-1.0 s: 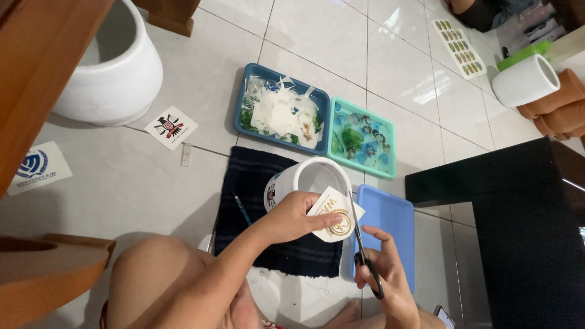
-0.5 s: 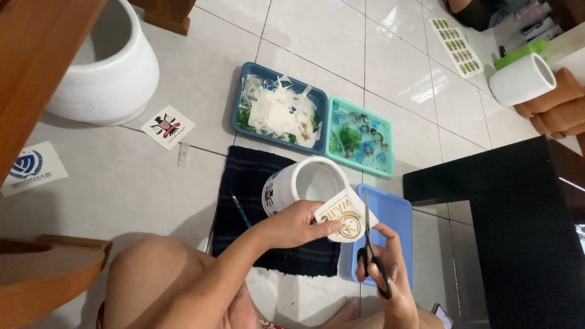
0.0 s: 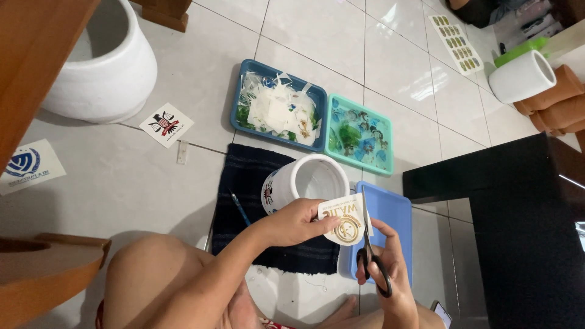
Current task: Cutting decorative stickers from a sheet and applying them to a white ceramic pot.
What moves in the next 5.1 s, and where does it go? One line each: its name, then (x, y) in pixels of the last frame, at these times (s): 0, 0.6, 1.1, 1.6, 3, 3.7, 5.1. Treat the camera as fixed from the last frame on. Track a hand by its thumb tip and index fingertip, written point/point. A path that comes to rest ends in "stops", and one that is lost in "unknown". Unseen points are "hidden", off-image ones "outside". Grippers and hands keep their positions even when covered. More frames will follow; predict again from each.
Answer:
black-handled scissors: (367, 243) (365, 241) (356, 233) (363, 233) (359, 254) (365, 254) (353, 246)
white sticker with gold logo: (344, 220) (343, 221) (334, 208) (332, 204) (326, 223) (329, 215) (326, 215)
left hand: (339, 223)/(338, 229) (338, 218)/(336, 228) (344, 208)/(363, 204) (340, 210)/(345, 205) (328, 234)/(330, 230) (332, 217)/(335, 216) (335, 205)/(352, 210)
right hand: (368, 261)/(370, 220) (365, 255)/(372, 217) (350, 244)/(368, 211) (364, 250)/(368, 212) (361, 274)/(354, 226) (363, 272)/(370, 227) (349, 263)/(358, 224)

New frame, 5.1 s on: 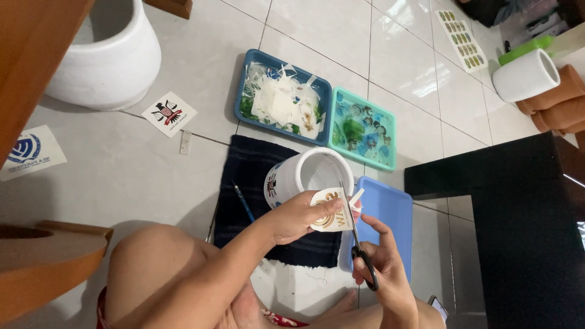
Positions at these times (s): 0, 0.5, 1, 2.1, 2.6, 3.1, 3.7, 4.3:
black-handled scissors: (357, 242) (358, 243) (354, 239) (402, 225) hidden hidden (361, 229) (334, 247)
white sticker with gold logo: (332, 210) (334, 221) (335, 216) (365, 212) hidden hidden (337, 221) (243, 174)
thin white paper trimmings: (356, 197) (364, 216) (360, 203) (314, 181) hidden hidden hidden hidden
left hand: (342, 201)/(358, 206) (346, 214)/(352, 219) (346, 207)/(362, 205) (312, 165)/(309, 172) (309, 79)/(293, 75) (290, 79)/(292, 81) (379, 226)/(373, 209) (234, 183)/(231, 156)
right hand: (354, 259)/(363, 220) (359, 258)/(362, 220) (352, 251)/(365, 210) (379, 230)/(396, 223) unknown

